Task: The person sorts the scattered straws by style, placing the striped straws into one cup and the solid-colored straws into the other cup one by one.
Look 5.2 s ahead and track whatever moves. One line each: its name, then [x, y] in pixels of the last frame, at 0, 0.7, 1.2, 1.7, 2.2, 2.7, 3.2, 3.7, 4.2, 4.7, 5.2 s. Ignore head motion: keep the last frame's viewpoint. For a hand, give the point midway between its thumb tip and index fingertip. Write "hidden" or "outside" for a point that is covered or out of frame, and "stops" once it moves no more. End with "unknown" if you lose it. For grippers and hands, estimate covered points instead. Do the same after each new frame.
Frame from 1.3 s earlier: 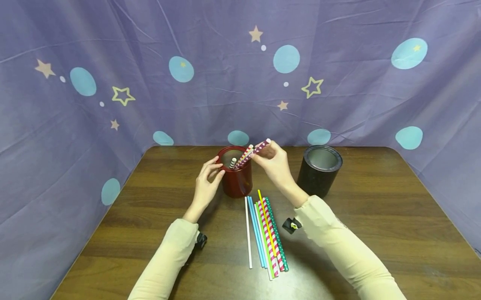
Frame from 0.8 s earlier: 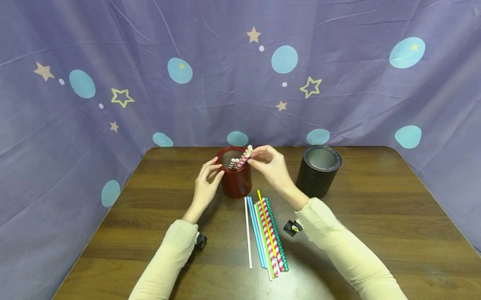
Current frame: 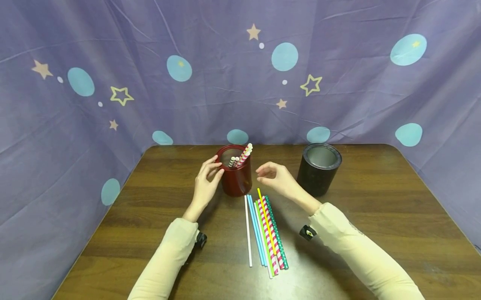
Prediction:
green polka-dot straw: [277, 232] [277, 232] [277, 232] [276, 231] [277, 231] [277, 231] [287, 228] [287, 228] [289, 226] [289, 222] [288, 211]
right hand: [252, 175] [256, 191] [262, 202] [264, 208] [264, 210] [263, 211] [265, 211] [265, 210] [268, 207] [270, 200] [271, 190]

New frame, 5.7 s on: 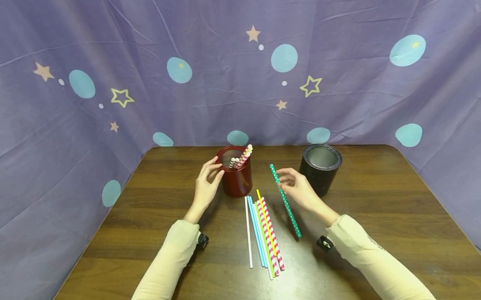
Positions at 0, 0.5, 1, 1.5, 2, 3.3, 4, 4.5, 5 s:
green polka-dot straw: [286, 201] [284, 190] [279, 179] [274, 167] [270, 157] [258, 151] [251, 154] [246, 157] hidden
right hand: [273, 179] [274, 169] [274, 161] [271, 155] [272, 150] [261, 145] [249, 151] [242, 156] [239, 164]

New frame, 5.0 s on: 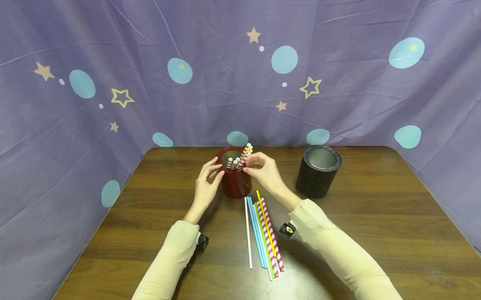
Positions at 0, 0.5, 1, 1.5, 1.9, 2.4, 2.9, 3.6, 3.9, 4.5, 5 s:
red and white striped straw: [273, 234] [273, 234] [273, 234] [273, 234] [273, 234] [273, 234] [273, 234] [281, 233] [284, 231] stops
right hand: [240, 164] [247, 177] [252, 188] [256, 196] [258, 203] [259, 208] stops

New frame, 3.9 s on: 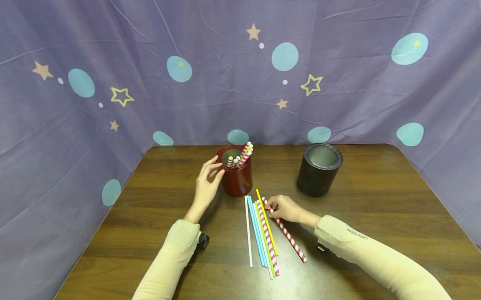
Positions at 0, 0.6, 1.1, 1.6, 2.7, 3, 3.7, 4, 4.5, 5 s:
red and white striped straw: [285, 230] [285, 230] [286, 229] [283, 225] [279, 206] [278, 199] [272, 181] [271, 173] [268, 162] [267, 153]
right hand: [263, 213] [263, 212] [262, 210] [261, 205] [262, 182] [262, 174] [263, 159] [265, 155] [266, 150] [269, 146]

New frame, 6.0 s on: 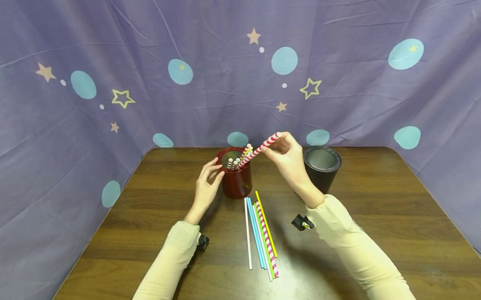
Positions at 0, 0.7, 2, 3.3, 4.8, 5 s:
red and white striped straw: [259, 150] [251, 155] [237, 165] stops
right hand: [261, 145] [250, 153] [243, 172] [252, 200] [253, 215] [253, 217]

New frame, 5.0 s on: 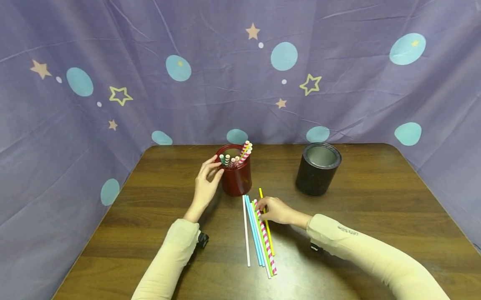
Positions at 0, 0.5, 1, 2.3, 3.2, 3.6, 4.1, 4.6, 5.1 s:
pink and white striped straw: [265, 237] [265, 237] [268, 236] [272, 227] [272, 214] [272, 203] [272, 191] [270, 180] [268, 168]
right hand: [253, 215] [253, 215] [253, 216] [253, 208] [257, 193] [260, 181] [263, 170] [264, 160] [266, 151]

